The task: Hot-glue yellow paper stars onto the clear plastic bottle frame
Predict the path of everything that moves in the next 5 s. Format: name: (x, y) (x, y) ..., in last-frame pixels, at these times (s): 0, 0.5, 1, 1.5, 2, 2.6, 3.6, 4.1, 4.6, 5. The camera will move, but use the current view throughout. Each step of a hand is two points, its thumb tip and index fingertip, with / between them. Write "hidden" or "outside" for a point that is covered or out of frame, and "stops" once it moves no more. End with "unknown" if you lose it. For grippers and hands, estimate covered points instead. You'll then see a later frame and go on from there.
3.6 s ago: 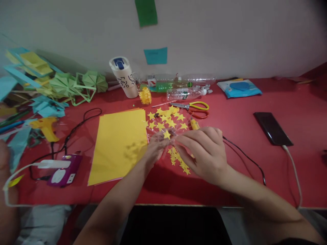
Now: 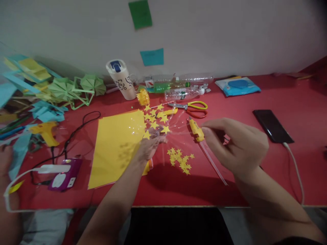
clear plastic bottle frame with yellow stars: hidden hidden (158, 123) (163, 129) (163, 126) (165, 128) stops
yellow hot glue gun: (197, 131) (197, 131) (197, 131) (197, 131) (197, 131) (200, 137) (214, 131) (234, 131) (221, 137) (212, 138)
right hand: (204, 127)/(202, 134) (192, 122)/(195, 126) (174, 125)/(175, 121) (177, 127)/(176, 123) (174, 122)/(174, 122) (207, 133)/(203, 126) (202, 134)/(201, 128) (204, 137)/(208, 134) (196, 151)/(201, 147) (194, 149)/(199, 145)

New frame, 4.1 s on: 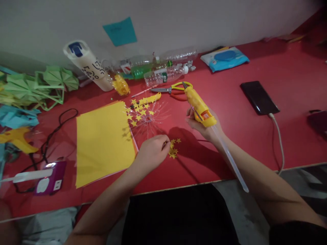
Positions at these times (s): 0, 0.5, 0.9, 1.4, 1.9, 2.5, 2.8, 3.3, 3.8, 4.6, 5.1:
yellow hot glue gun: (199, 107) (189, 118) (187, 120) (193, 134) (190, 135) (188, 136) (188, 136) (188, 136) (187, 136) (186, 135) (182, 136)
small yellow paper star: hidden hidden (175, 138) (156, 128) (154, 127) (155, 127) (155, 127) (155, 127) (155, 127) (154, 127) (165, 138)
left hand: (168, 142)/(168, 147) (172, 137)/(173, 141) (174, 139)/(172, 143) (153, 130)/(153, 134) (153, 130)/(153, 133) (153, 130)/(154, 133) (153, 129)/(153, 133) (153, 130)/(153, 133) (153, 129)/(154, 133) (153, 131)/(156, 134) (163, 140)/(160, 143)
right hand: (185, 120)/(190, 117) (177, 136)/(183, 131) (175, 134)/(180, 129) (183, 145)/(178, 144) (178, 143)/(183, 149) (176, 146)/(173, 148) (177, 147)/(173, 147) (175, 146)/(178, 149) (176, 145)/(176, 150) (176, 143)/(180, 147) (171, 138)/(171, 139)

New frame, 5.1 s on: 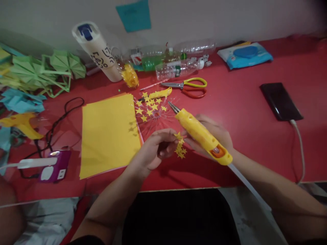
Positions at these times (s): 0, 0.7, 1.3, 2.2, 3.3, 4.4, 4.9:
yellow hot glue gun: (203, 137) (183, 118) (168, 117) (165, 116) (180, 104) (187, 106) (194, 100)
small yellow paper star: (179, 137) (167, 126) (157, 122) (155, 120) (155, 120) (155, 119) (152, 120)
left hand: (176, 139)/(173, 142) (154, 129)/(156, 126) (156, 128)/(159, 121) (156, 124)/(158, 123) (152, 121)/(155, 121) (150, 119)/(150, 116) (126, 116)/(124, 123)
right hand: (185, 137)/(186, 138) (171, 117)/(173, 120) (158, 121)/(163, 123) (156, 117)/(163, 119) (167, 111)/(172, 115) (177, 114)/(181, 113) (181, 107)/(185, 106)

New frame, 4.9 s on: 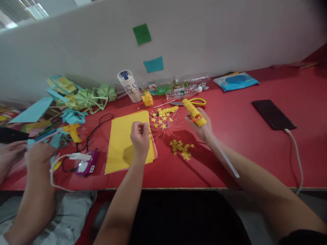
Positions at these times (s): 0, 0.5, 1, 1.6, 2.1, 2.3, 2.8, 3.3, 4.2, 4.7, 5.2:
yellow hot glue gun: (194, 113) (199, 112) (202, 112) (199, 114) (203, 113) (203, 116) (204, 115) (203, 117) (200, 125) (203, 126) (202, 130)
left hand: (147, 123)/(145, 128) (158, 134)/(152, 144) (191, 147)/(191, 148) (193, 145)/(191, 146) (193, 144)/(193, 143) (193, 145)/(190, 148) (193, 144)/(190, 150) (192, 144)/(190, 151) (186, 142)/(190, 140) (189, 138)/(187, 143) (184, 142)/(185, 145)
right hand: (185, 118)/(188, 117) (189, 115)/(193, 115) (194, 115)/(197, 118) (190, 117)/(197, 119) (193, 118)/(197, 120) (193, 121)/(198, 123) (193, 119)/(198, 122) (192, 122)/(197, 123) (190, 137)/(195, 139) (189, 136)/(195, 135) (187, 138)/(190, 137)

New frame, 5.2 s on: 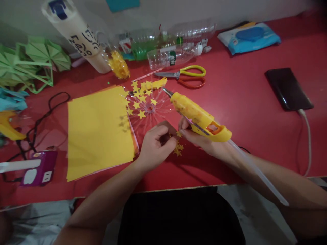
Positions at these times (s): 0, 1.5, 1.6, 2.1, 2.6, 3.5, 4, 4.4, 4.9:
yellow hot glue gun: (199, 117) (198, 129) (197, 129) (197, 129) (197, 129) hidden hidden (179, 100) (167, 105)
small yellow paper star: (178, 134) (151, 115) (151, 115) (151, 114) (151, 114) (156, 119) (159, 128) (162, 112) (156, 113)
left hand: (173, 137)/(174, 142) (148, 119)/(151, 125) (148, 118)/(151, 125) (147, 118)/(151, 126) (147, 119)/(151, 125) (152, 121)/(154, 126) (157, 129)/(153, 135) (151, 121)/(152, 120) (155, 114)/(155, 114)
right hand: (177, 130)/(182, 128) (180, 139)/(182, 143) (180, 139)/(183, 142) (181, 140)/(188, 144) (179, 140)/(189, 143) unknown

